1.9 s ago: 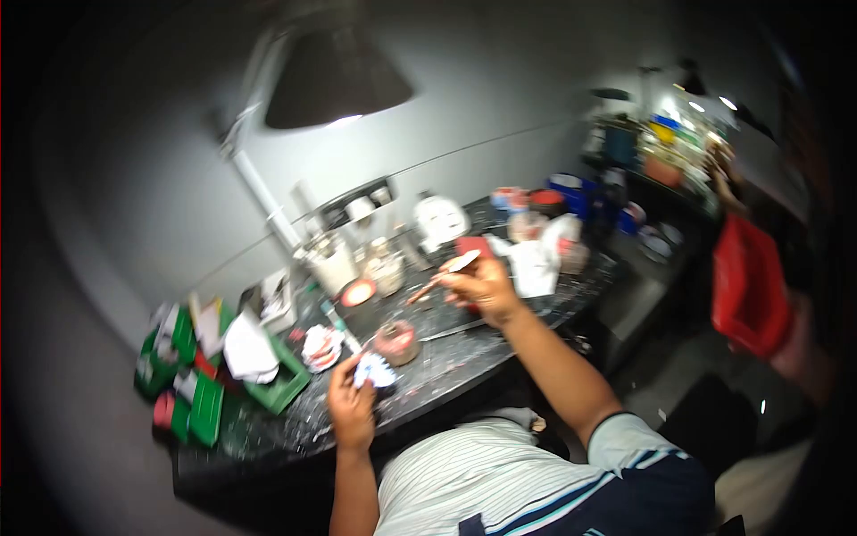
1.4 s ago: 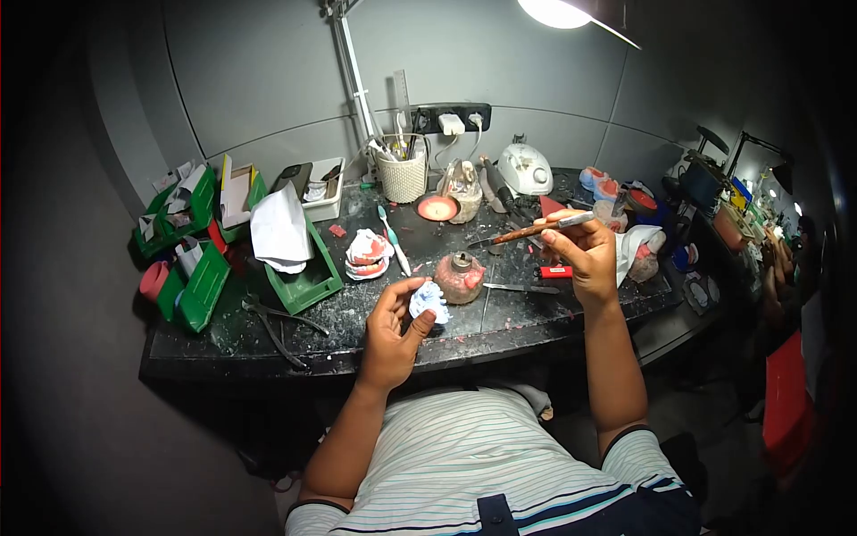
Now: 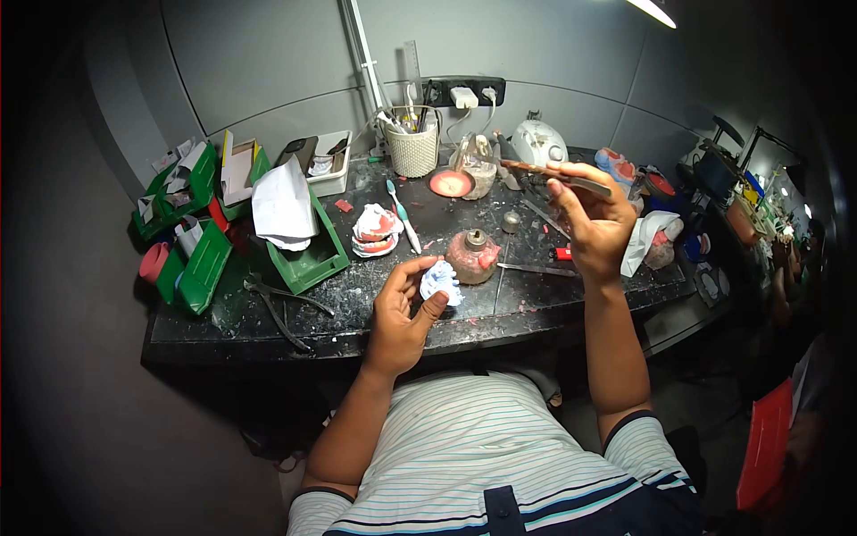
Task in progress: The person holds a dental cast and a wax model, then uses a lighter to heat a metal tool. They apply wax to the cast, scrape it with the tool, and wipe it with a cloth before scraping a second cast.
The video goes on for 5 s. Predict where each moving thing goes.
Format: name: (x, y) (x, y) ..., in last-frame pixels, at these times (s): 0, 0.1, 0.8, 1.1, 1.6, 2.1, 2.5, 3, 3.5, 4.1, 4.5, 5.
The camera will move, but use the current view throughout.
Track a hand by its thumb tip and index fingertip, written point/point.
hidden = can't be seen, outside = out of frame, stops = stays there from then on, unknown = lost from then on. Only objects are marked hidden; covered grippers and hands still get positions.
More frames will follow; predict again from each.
light blue dental cast: (441, 283) (441, 281) (432, 307) (430, 307) (429, 307) (429, 307) (429, 308) (428, 308) (428, 309) (429, 310) (426, 308) (403, 284)
wooden-handled wax knife: (549, 174) (542, 189) (524, 288) (521, 289) (518, 285) (519, 283) (519, 296) (518, 298) (514, 305) (513, 311) (548, 254) (568, 256)
left hand: (447, 293)/(435, 259) (444, 290)/(435, 260) (389, 282)/(435, 283) (389, 281)/(434, 285) (389, 282)/(433, 285) (389, 282)/(432, 284) (387, 278)/(435, 286) (385, 278)/(436, 286) (384, 276)/(434, 287) (389, 278)/(435, 289) (381, 275)/(435, 283) (353, 263)/(400, 244)
right hand: (547, 188)/(551, 170) (546, 201)/(552, 182) (520, 295)/(531, 271) (515, 298)/(526, 276) (512, 294)/(523, 272) (516, 290)/(528, 269) (520, 302)/(528, 279) (514, 305)/(521, 285) (514, 312)/(520, 295) (512, 314)/(518, 304) (553, 265)/(563, 248) (571, 272)/(583, 254)

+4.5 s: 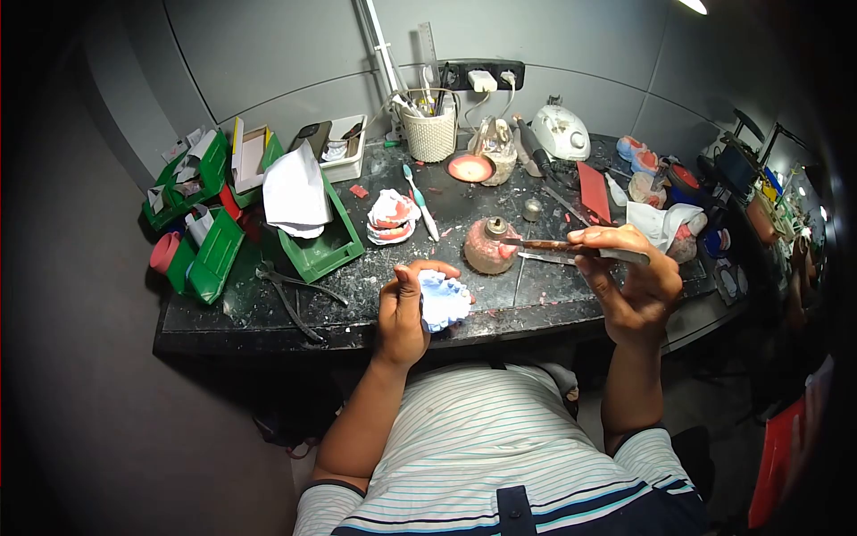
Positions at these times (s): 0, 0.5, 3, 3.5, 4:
light blue dental cast: (443, 300) (419, 274) (417, 296) stops
wooden-handled wax knife: (573, 248) (595, 251) (569, 224) (523, 322) (495, 330)
left hand: (396, 265)/(453, 274) (367, 252)/(417, 232) (392, 254)/(416, 260) stops
right hand: (578, 260)/(589, 241) (596, 267)/(610, 249) (575, 232)/(580, 214) (537, 315)/(554, 293) (512, 322)/(534, 299)

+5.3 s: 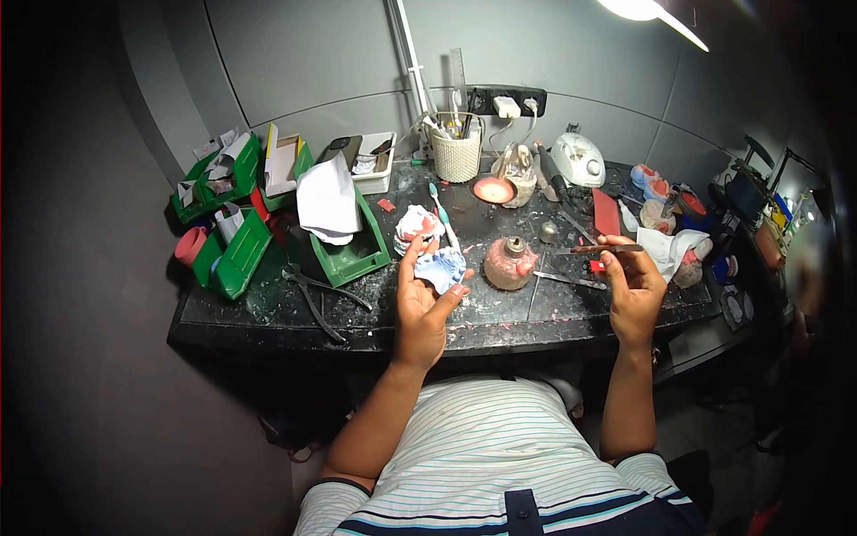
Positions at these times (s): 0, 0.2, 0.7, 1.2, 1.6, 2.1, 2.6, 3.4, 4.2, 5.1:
light blue dental cast: (441, 269) (443, 269) (445, 268) (456, 277) (470, 285) (467, 282) (448, 297) (459, 372) (493, 350) (510, 347)
wooden-handled wax knife: (600, 249) (593, 251) (567, 269) (594, 275) stops
flat metal scalpel: (570, 280) (570, 280) (570, 280) (570, 280) (554, 279) (608, 258) hidden hidden (642, 420) (611, 270)
left hand: (459, 287)/(426, 237) (464, 288)/(426, 236) (459, 281)/(428, 239) (458, 285)/(435, 238) (485, 316)/(435, 239) (480, 314)/(439, 238) (464, 335)/(412, 251) (488, 409)/(412, 320) (501, 346)/(498, 322) (498, 363)/(489, 313)
right hand: (604, 254)/(606, 238) (595, 257)/(593, 243) (581, 287)/(570, 272) (566, 289)/(561, 276) (561, 285)/(555, 277) (603, 242)/(598, 237) (591, 280)/(583, 273) (579, 309)/(568, 287) (553, 341)/(544, 316) (579, 278)/(571, 272)

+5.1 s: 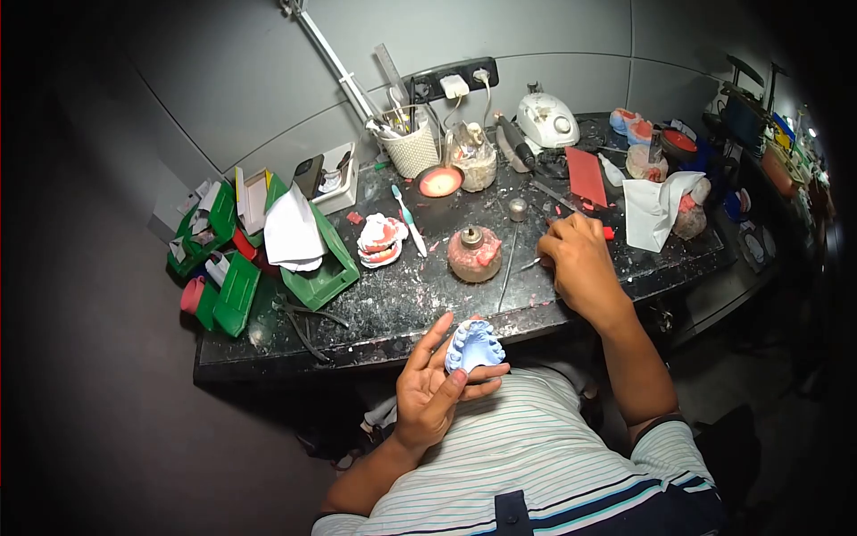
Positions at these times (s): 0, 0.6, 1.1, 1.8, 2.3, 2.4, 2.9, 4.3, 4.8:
light blue dental cast: (473, 348) (464, 355) (461, 368) (455, 381) (456, 378) (456, 378) (455, 373) (456, 375) (459, 418)
flat metal scalpel: (534, 261) (532, 282) (530, 306) (541, 344) (535, 349) (535, 348) (534, 346) (536, 349) (559, 321)
left hand: (458, 368)/(448, 315) (442, 384)/(446, 326) (467, 410)/(446, 331) (450, 432)/(441, 343) (454, 435)/(441, 342) (454, 432)/(441, 341) (455, 419)/(436, 339) (457, 421)/(438, 339) (451, 481)/(444, 382)
right hand: (554, 254)/(544, 249) (495, 369)/(487, 343) (542, 312)/(524, 296) (528, 348)/(509, 343) (515, 358)/(499, 354) (512, 358)/(496, 354) (503, 355)/(490, 354) (505, 357)/(493, 355) (563, 336)/(537, 332)

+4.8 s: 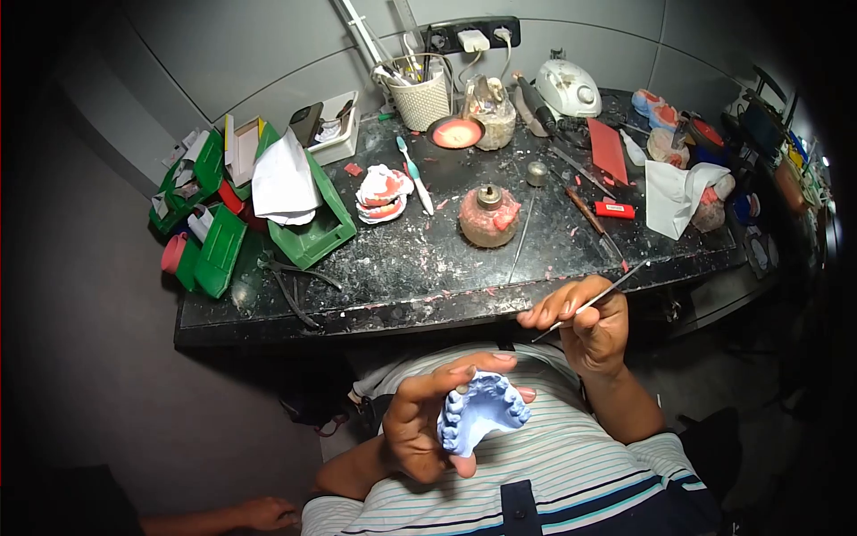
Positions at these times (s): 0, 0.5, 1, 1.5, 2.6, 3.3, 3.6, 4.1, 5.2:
light blue dental cast: (479, 410) (456, 341) (459, 350) (460, 348) (460, 345) (464, 350) (463, 348) (466, 350) (465, 355)
flat metal scalpel: (591, 301) (596, 324) (566, 340) (560, 337) (561, 328) (564, 336) (563, 337) (564, 339) (572, 336)
left hand: (465, 480)/(464, 366) (413, 324)/(472, 300) (418, 327)/(483, 316) (425, 328)/(482, 315) (426, 328)/(482, 313) (456, 355)/(479, 315) (454, 352)/(478, 316) (455, 354)/(483, 319) (458, 362)/(473, 315)
right hand: (595, 319)/(563, 311) (569, 333)/(558, 322) (521, 357)/(509, 347) (519, 348)/(508, 344) (523, 343)/(508, 339) (522, 354)/(510, 351) (520, 351)/(508, 347) (520, 353)/(507, 350) (536, 344)/(521, 345)

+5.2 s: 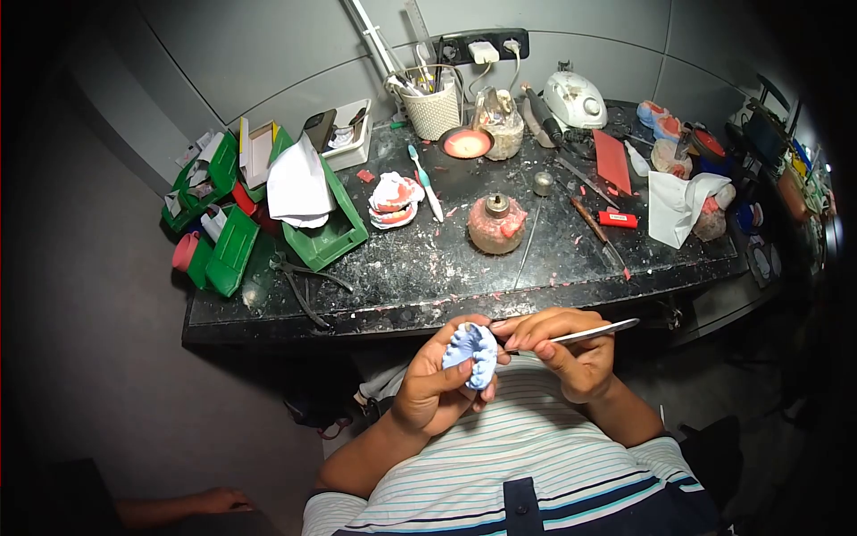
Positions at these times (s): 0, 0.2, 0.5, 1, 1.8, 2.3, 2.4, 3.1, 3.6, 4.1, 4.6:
light blue dental cast: (471, 355) (468, 361) (467, 348) (478, 356) (475, 361) (475, 347) (478, 345) (478, 355) (475, 357) (484, 358) (490, 344)
flat metal scalpel: (573, 338) (590, 317) (559, 343) (555, 362) (575, 346) (576, 364) (570, 358) (578, 331) (572, 330) (572, 320) (567, 350)
left hand: (465, 362)/(480, 317) (469, 361)/(458, 318) (479, 352)/(447, 319) (497, 373)/(496, 333) (446, 365)/(491, 343) (445, 357)/(475, 307) (468, 371)/(475, 303) (461, 365)/(487, 318) (454, 363)/(491, 324) (476, 367)/(493, 322) (499, 377)/(481, 307)
right hand: (539, 345)/(525, 345) (571, 320)/(554, 321) (519, 345)/(518, 325) (509, 361)/(511, 336) (541, 357)/(525, 344) (538, 363)/(523, 346) (529, 357)/(516, 339) (545, 339)/(528, 328) (537, 338)/(522, 338) (542, 331)/(529, 338) (521, 342)/(514, 330)

